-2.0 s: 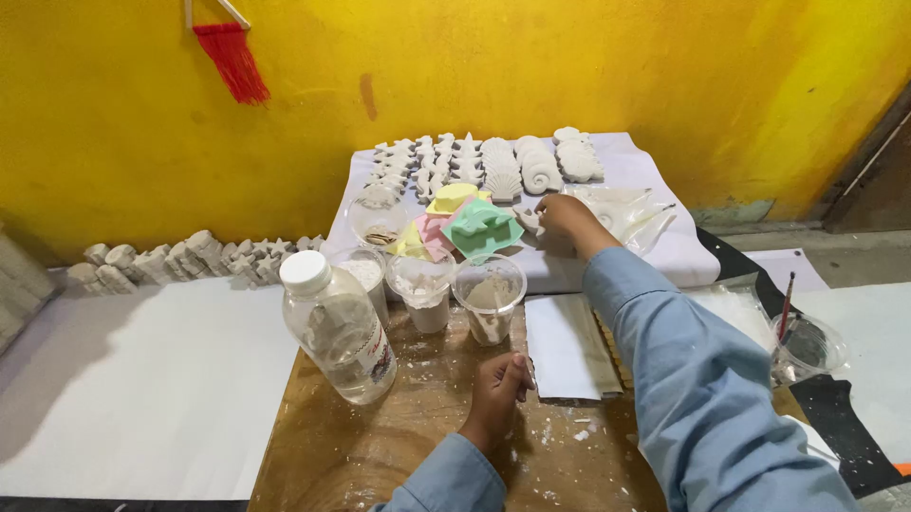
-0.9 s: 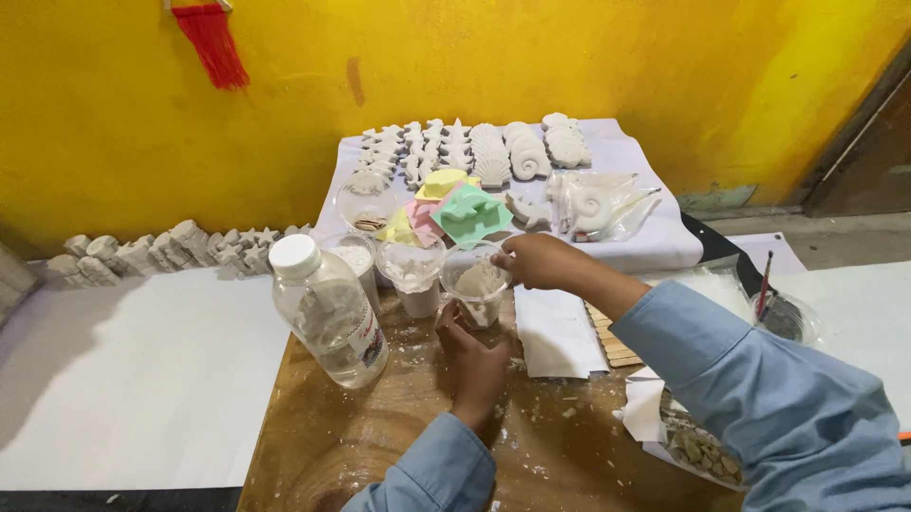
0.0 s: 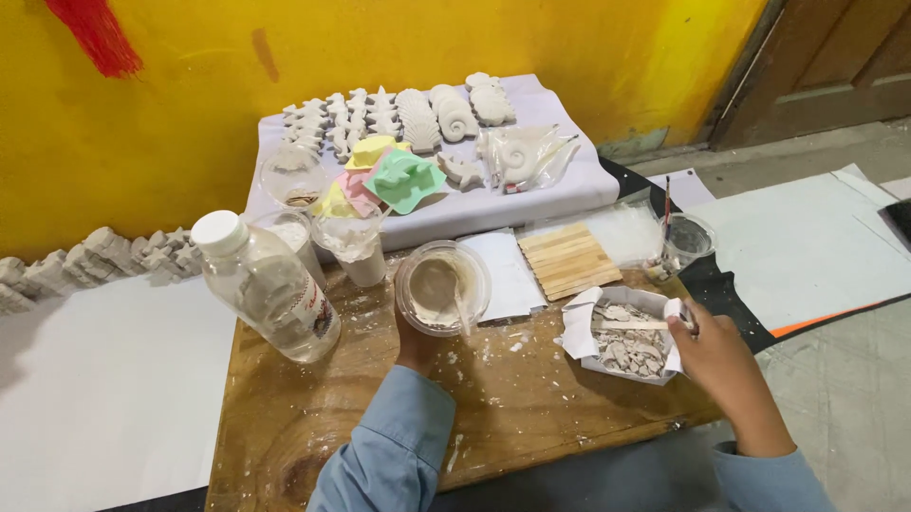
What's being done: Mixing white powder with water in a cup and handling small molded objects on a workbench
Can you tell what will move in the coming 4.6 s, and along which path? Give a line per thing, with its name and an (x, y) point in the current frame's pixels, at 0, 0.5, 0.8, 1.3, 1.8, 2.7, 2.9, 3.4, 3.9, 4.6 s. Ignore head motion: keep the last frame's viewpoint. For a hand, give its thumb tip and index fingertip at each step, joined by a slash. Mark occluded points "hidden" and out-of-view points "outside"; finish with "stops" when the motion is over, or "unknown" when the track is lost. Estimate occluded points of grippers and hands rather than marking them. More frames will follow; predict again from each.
clear plastic mixing cup with plaster residue: (441, 290) (436, 283) (438, 287) (460, 294) (479, 295) (479, 281) (476, 284) (484, 290) (482, 308) (476, 309)
plaster-coated plastic spoon: (461, 307) (456, 297) (459, 303) (476, 315) (489, 315) (467, 288) (458, 293) (492, 281) (487, 294) (479, 304)
white paper box of plaster scraps: (625, 337) (615, 333) (586, 356) (518, 372) stops
wooden craft stick: (633, 326) (632, 326) (601, 348) (520, 359) stops
left hand: (417, 277)/(431, 263) (423, 288)/(429, 270) (423, 284)/(424, 262) (464, 296)/(426, 265) (470, 301)/(444, 269) (475, 295)/(448, 268) (479, 295)/(446, 267) (476, 295)/(441, 266) (473, 311)/(453, 263) (469, 302)/(454, 300)
right hand: (673, 319)/(685, 302) (638, 343)/(652, 290) (627, 356)/(629, 303) (539, 281)/(542, 250) (517, 271)/(490, 257) (494, 333)/(489, 289) (487, 341)/(482, 302) (535, 288)/(521, 281) (510, 286)/(505, 282) (504, 284)/(499, 281)

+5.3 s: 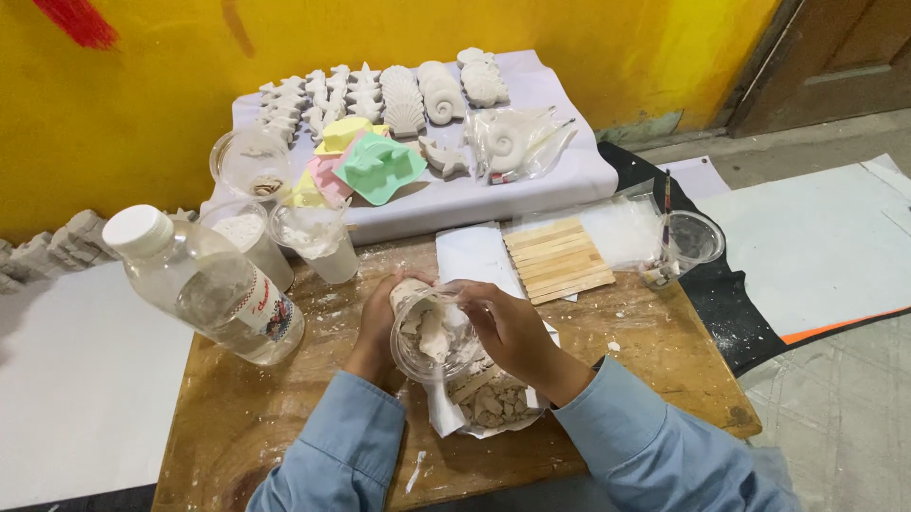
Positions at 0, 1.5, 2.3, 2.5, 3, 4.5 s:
clear plastic mixing cup with plaster residue: (433, 329) (471, 288) (460, 298) (447, 314) (463, 319) (459, 324)
plaster-coated plastic spoon: (436, 327) (485, 291) (473, 295) (455, 305) (467, 301) (450, 317)
left hand: (401, 274)/(430, 279) (450, 321)/(418, 241) (474, 325)/(425, 267) (461, 313)/(426, 280) (458, 319)/(440, 275) (414, 275)/(431, 278)
right hand: (469, 307)/(463, 304) (502, 260)/(496, 256) (485, 267)/(482, 267) (467, 292)/(461, 288) (484, 282)/(477, 283) (486, 289)/(480, 294)

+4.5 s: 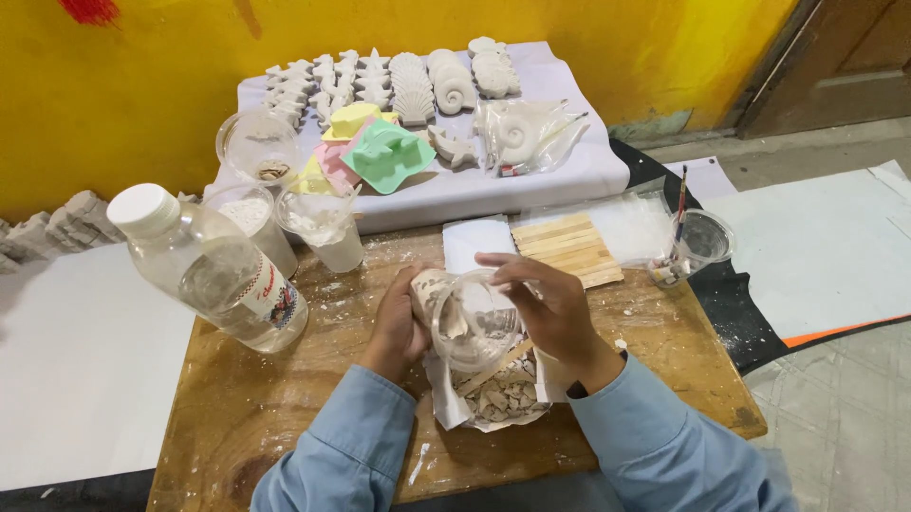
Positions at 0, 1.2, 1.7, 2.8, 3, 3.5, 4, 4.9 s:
clear plastic mixing cup with plaster residue: (468, 317) (466, 345) (459, 354) (475, 337) (471, 335) (428, 301) (484, 281) (403, 248)
plaster-coated plastic spoon: (463, 310) (485, 272) (485, 272) (485, 272) (485, 272) hidden hidden (498, 258)
left hand: (422, 267)/(440, 270) (478, 332)/(444, 278) (464, 359)/(413, 312) (495, 350)/(426, 274) (488, 344)/(421, 269) (356, 262)/(409, 256) (475, 345)/(438, 253) (437, 283)/(362, 246)
right hand: (500, 283)/(494, 288) (532, 233)/(563, 212) (488, 357)/(427, 310) (547, 368)/(472, 295) (523, 360)/(458, 293) (530, 342)/(482, 272) (532, 249)/(518, 239) (517, 257)/(519, 251)

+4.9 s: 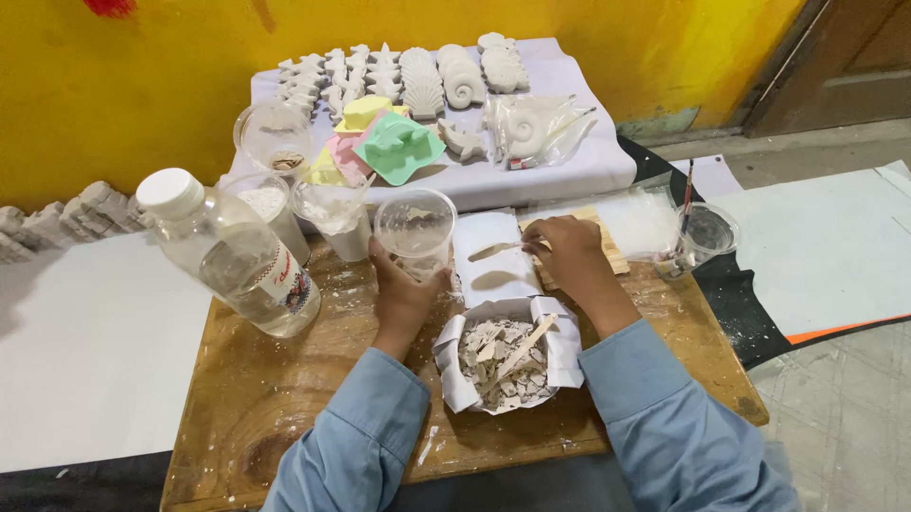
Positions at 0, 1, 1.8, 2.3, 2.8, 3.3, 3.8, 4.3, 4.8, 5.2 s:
plaster-coated plastic spoon: (507, 247) (514, 285) (513, 299) (529, 293) (524, 296) (523, 295) (528, 299) (535, 290) (525, 289) (513, 301)
left hand: (447, 270)/(375, 234) (492, 312)/(487, 270) (501, 315)/(503, 297) (504, 316)/(507, 313) (502, 326)/(498, 318) (495, 325)/(491, 320) (505, 324)/(496, 335) (484, 303)/(501, 314) (490, 308)/(488, 303) (492, 317)/(491, 312)
right hand: (525, 247)/(527, 241) (521, 264)/(528, 270) (513, 292)/(521, 286) (535, 279)/(539, 275) (529, 283)/(534, 280) (529, 287)/(536, 278) (529, 296)/(536, 292) (546, 276)/(551, 270) (530, 283)/(530, 276) (519, 296)/(527, 291)

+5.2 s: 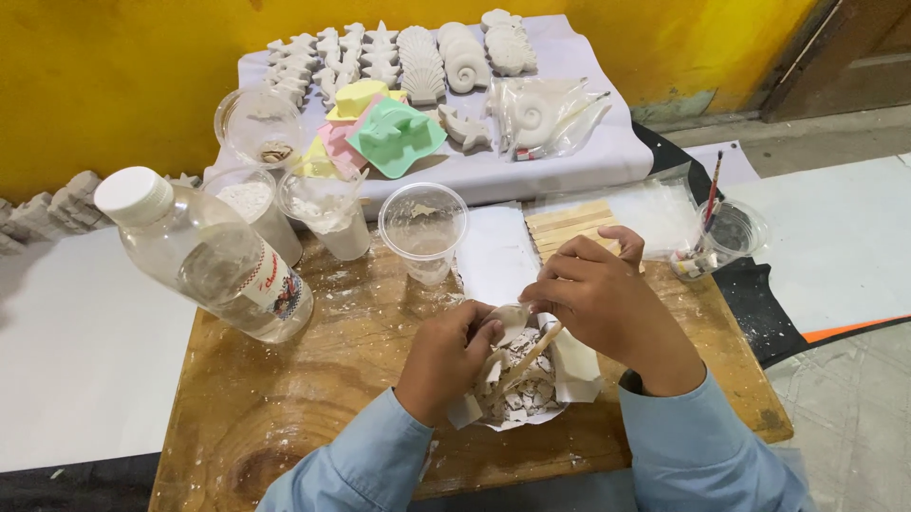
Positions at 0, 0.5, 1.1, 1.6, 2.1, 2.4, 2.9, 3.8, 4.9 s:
plaster-coated plastic spoon: (521, 311) (518, 313) (535, 297) (513, 310) (524, 297) (537, 282) (522, 333) (490, 304) (488, 309)
wooden craft stick: (532, 356) (532, 356) (532, 356) (532, 356) (532, 356) (532, 356) (532, 356) hidden (557, 376)
left hand: (498, 326)/(497, 320) (496, 310)/(491, 322) (488, 296)/(496, 312) (497, 321)/(504, 320) (504, 303)/(507, 306) (500, 304)/(508, 274) (522, 336)/(530, 295) (493, 316)/(502, 308) (492, 307)/(494, 305)
right hand: (528, 306)/(537, 299) (525, 302)/(537, 299) (544, 289)/(555, 284) (523, 300)/(538, 300) (535, 284)/(543, 283) (552, 267)/(558, 268) (527, 312)/(535, 312) (609, 387)/(599, 387) (583, 385)/(543, 362)

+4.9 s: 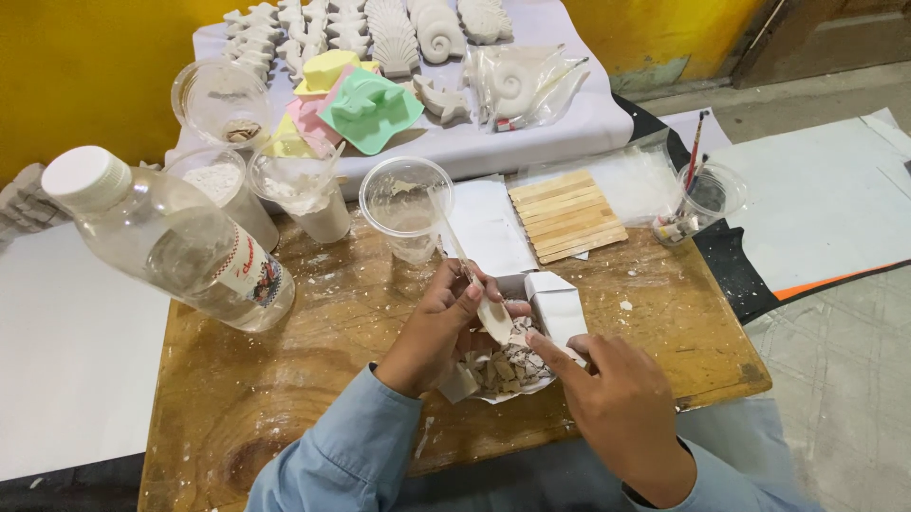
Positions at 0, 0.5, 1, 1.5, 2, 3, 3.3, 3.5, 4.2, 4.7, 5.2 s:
wooden craft stick: (548, 347) (540, 342) (552, 348) (541, 343) (546, 349) (539, 344) (519, 335) (530, 340) (513, 340) stops
left hand: (480, 282)/(481, 281) (484, 287)/(486, 294) (482, 288)/(489, 289) (478, 285)/(479, 284) (483, 293)/(489, 289) (475, 290)/(478, 286) (486, 298)/(487, 295) (487, 298)/(490, 296) (486, 301)/(490, 302) (486, 301)/(488, 303) (482, 303)/(483, 299)
right hand: (573, 355)/(533, 335) (555, 375)/(528, 330) (568, 363)/(530, 338) (551, 374)/(524, 328) (563, 372)/(535, 331) (548, 370)/(519, 326) (537, 366)/(515, 318) (544, 360)/(536, 336) (516, 354)/(520, 337) stops

